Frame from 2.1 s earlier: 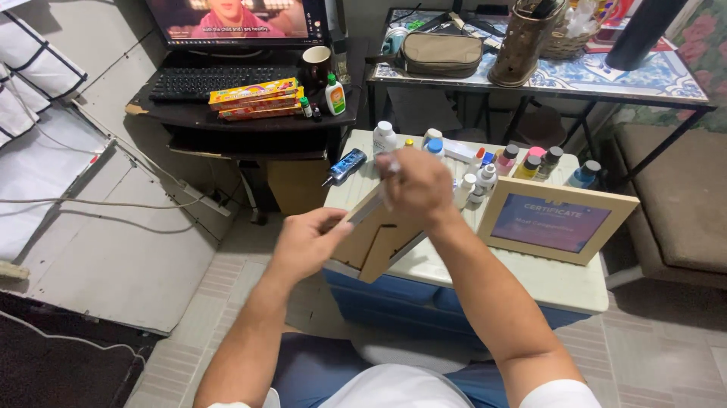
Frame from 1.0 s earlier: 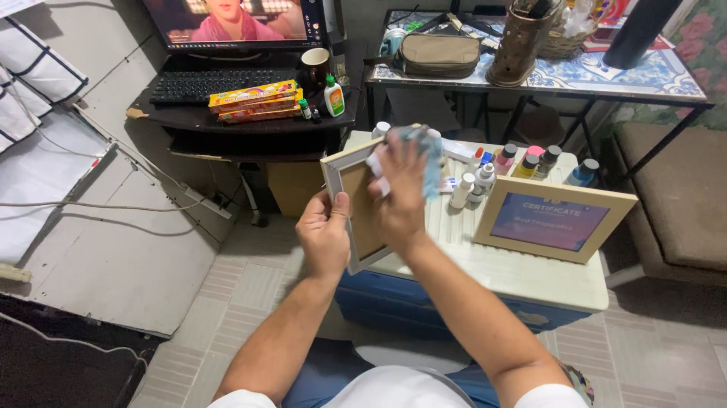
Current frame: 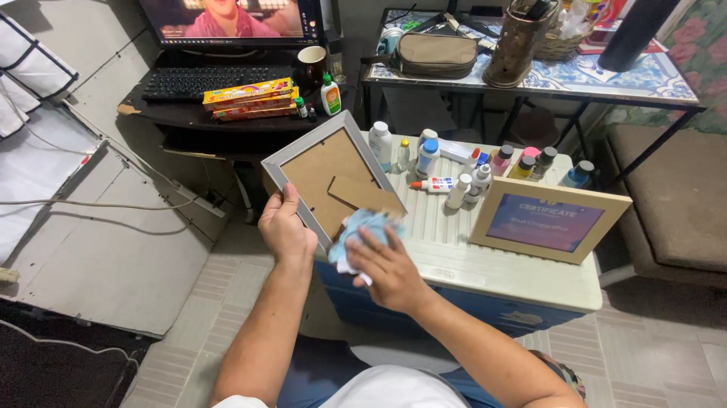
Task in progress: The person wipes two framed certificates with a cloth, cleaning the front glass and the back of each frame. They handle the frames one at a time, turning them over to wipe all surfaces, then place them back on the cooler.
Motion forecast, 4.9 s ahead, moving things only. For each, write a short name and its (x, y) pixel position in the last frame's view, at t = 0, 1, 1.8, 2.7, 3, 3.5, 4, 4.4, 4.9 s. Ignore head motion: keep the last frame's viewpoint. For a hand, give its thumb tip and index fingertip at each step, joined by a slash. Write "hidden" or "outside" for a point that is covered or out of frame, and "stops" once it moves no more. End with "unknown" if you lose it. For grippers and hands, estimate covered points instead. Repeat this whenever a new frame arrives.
wooden framed certificate: (334, 184) (350, 210) (352, 210) (365, 215) (353, 216) (349, 221) (330, 219) (359, 221) (365, 221)
multicolored cleaning cloth: (363, 236) (361, 213) (381, 231) (429, 233) (423, 214) (427, 225) (423, 227) (358, 218) (352, 208)
left hand: (283, 187)/(285, 184) (307, 201)/(312, 200) (311, 199)/(315, 198) (268, 208)/(321, 205) (314, 255)/(307, 213) (312, 254)/(306, 220) (298, 252)/(289, 219) (322, 253)/(316, 218) (333, 256)/(327, 218)
right hand: (349, 283)/(345, 253) (359, 232)/(374, 195) (377, 243)/(389, 217) (423, 219)/(430, 206) (426, 197)/(429, 175) (409, 212)/(411, 190) (416, 243)/(411, 243) (334, 260)/(333, 222) (329, 233)/(321, 206)

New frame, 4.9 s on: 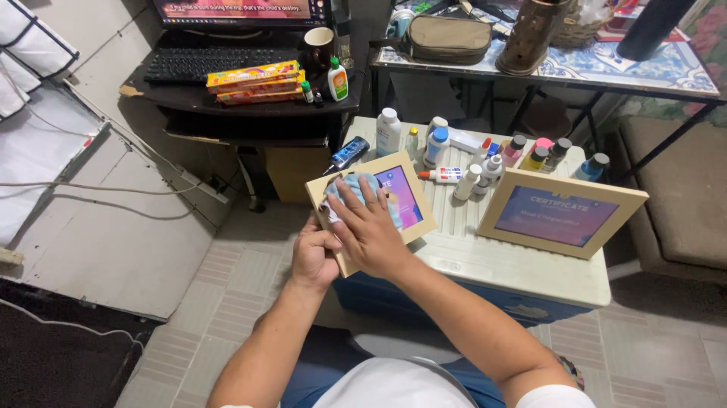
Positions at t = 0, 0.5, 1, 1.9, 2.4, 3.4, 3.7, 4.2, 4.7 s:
wooden framed certificate: (370, 212) (374, 212) (372, 209) (355, 191) (388, 234) (376, 228) (381, 226) (383, 230) (395, 232)
multicolored cleaning cloth: (358, 199) (365, 200) (366, 202) (373, 217) (392, 197) (408, 193) (403, 203) (426, 196) (406, 207)
left hand: (336, 247)/(331, 208) (341, 251)/(338, 212) (338, 246)/(334, 211) (316, 233)/(311, 193) (341, 267)/(345, 224) (335, 261)/(336, 220) (339, 259)/(341, 219) (346, 258)/(355, 215) (348, 256)/(353, 219)
right hand: (333, 225)/(326, 196) (340, 225)/(334, 197) (343, 227)/(335, 201) (346, 254)/(338, 232) (362, 213)/(361, 184) (380, 214)/(376, 186) (373, 231)/(368, 203) (394, 216)/(398, 185) (373, 229)/(372, 201)

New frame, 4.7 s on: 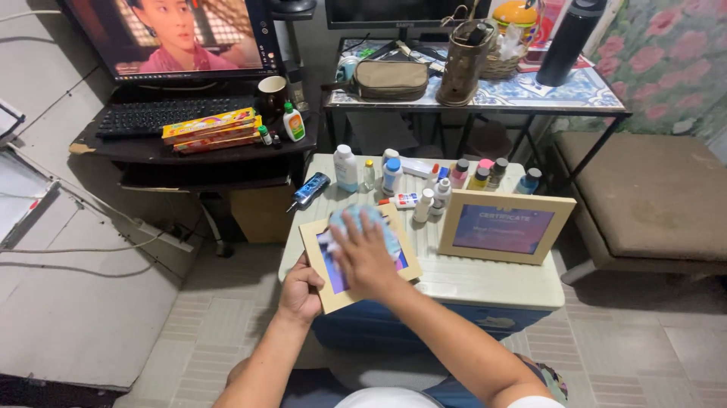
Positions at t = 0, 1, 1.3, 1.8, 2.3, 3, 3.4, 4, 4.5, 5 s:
wooden framed certificate: (359, 256) (329, 259) (369, 277) (323, 260) (324, 298) (337, 269) (327, 260) (343, 259) (342, 245) (348, 249)
multicolored cleaning cloth: (363, 230) (366, 216) (334, 231) (380, 229) (362, 249) (344, 198) (323, 228) (376, 258) (462, 291) (513, 297)
left hand: (317, 285)/(318, 249) (291, 303)/(290, 262) (319, 306)/(324, 272) (274, 305)/(272, 265) (292, 286)/(295, 278) (290, 306)/(296, 261) (290, 301)/(290, 258) (299, 277)/(300, 252) (307, 259)/(292, 232) (351, 248)/(329, 220)
right hand: (335, 255)/(331, 228) (349, 241)/(347, 211) (304, 256)/(295, 228) (381, 229)/(371, 209) (376, 238)/(367, 238) (357, 218)/(347, 194) (325, 253)/(307, 241) (394, 259)/(389, 243) (495, 278)/(488, 274) (556, 287)/(542, 280)

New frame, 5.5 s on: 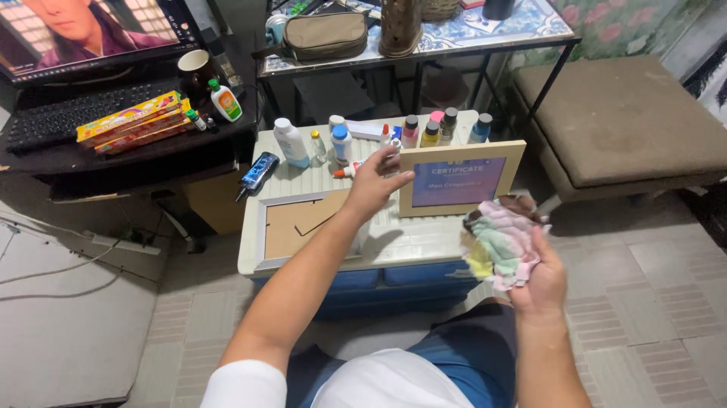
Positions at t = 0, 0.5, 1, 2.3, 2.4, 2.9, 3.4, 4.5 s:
wooden framed certificate: (460, 180) (464, 196) (421, 203) (432, 196) (435, 197) (456, 192) (441, 190) (417, 196)
multicolored cleaning cloth: (502, 241) (412, 180) (494, 172) (488, 182) (479, 194) (488, 179) (465, 175) (429, 176)
left hand: (416, 176)/(396, 147) (385, 197)/(389, 190) (382, 201)/(384, 190) (392, 194)/(387, 181) (406, 194)/(401, 184) (447, 207)/(440, 203) (433, 197)/(431, 195) (401, 207)/(408, 194)
right hand: (538, 227)/(517, 214) (396, 197)/(373, 174) (455, 194)/(442, 163) (492, 160)/(504, 134) (489, 177)/(501, 146) (531, 174)/(483, 172) (506, 167)/(452, 166) (435, 172)/(424, 169)

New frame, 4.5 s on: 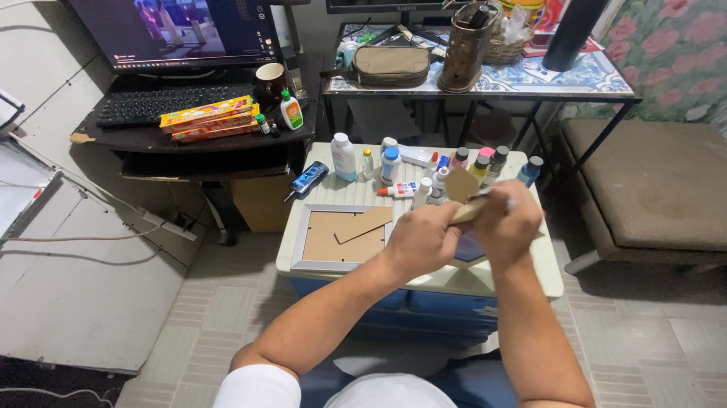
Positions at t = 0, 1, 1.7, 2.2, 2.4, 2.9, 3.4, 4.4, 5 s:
wooden framed certificate: (468, 221) (454, 223) (443, 228) (430, 238) (426, 238) (432, 239) (439, 240) stops
multicolored cleaning cloth: (491, 202) (534, 221) (498, 232) (474, 232) (427, 230) (443, 232) (431, 236) (452, 238) (449, 238)
left hand: (457, 228)/(465, 216) (449, 208)/(443, 211) (411, 210)/(409, 209) (390, 213)/(393, 220) (392, 215)/(395, 218) (392, 222)/(397, 220) (400, 223)/(403, 225) stops
right hand: (501, 197)/(484, 195) (506, 191)/(488, 180) (530, 203)/(499, 215) (448, 237)/(473, 192) (412, 240)/(427, 213) (428, 234)/(439, 210) (404, 247)/(416, 215) (429, 243)/(450, 216) (424, 242)/(445, 216)

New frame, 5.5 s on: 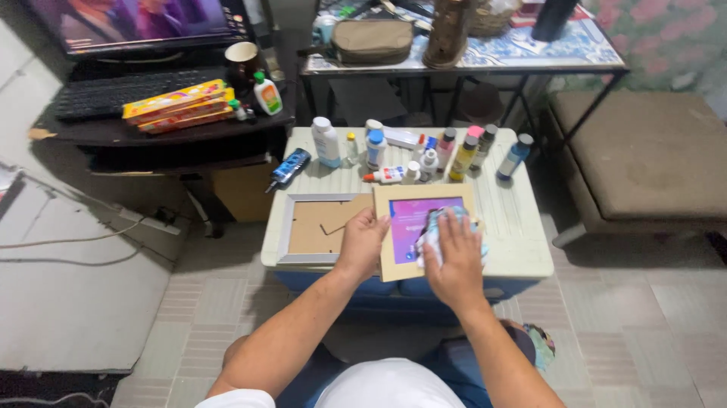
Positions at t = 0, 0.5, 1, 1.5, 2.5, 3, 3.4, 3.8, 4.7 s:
wooden framed certificate: (426, 230) (433, 230) (430, 226) (432, 228) (482, 247) (451, 238) (445, 234) (441, 232) (426, 215)
multicolored cleaning cloth: (449, 235) (467, 211) (474, 246) (458, 214) (516, 273) (514, 245) (514, 231) (520, 208) (439, 229)
left hand: (388, 218)/(391, 214) (398, 217)/(401, 212) (396, 211)/(399, 210) (401, 212)/(403, 211) (423, 244)/(435, 234) (387, 234)/(391, 215) (401, 238)/(395, 220) (399, 249)/(395, 231) (395, 232)/(388, 219)
right hand: (423, 245)/(438, 216) (454, 215)/(468, 196) (454, 245)/(461, 227) (451, 216)/(462, 197) (535, 251)/(534, 246) (506, 247)/(524, 228) (500, 233)/(524, 210) (514, 209)/(531, 186) (414, 253)/(415, 230)

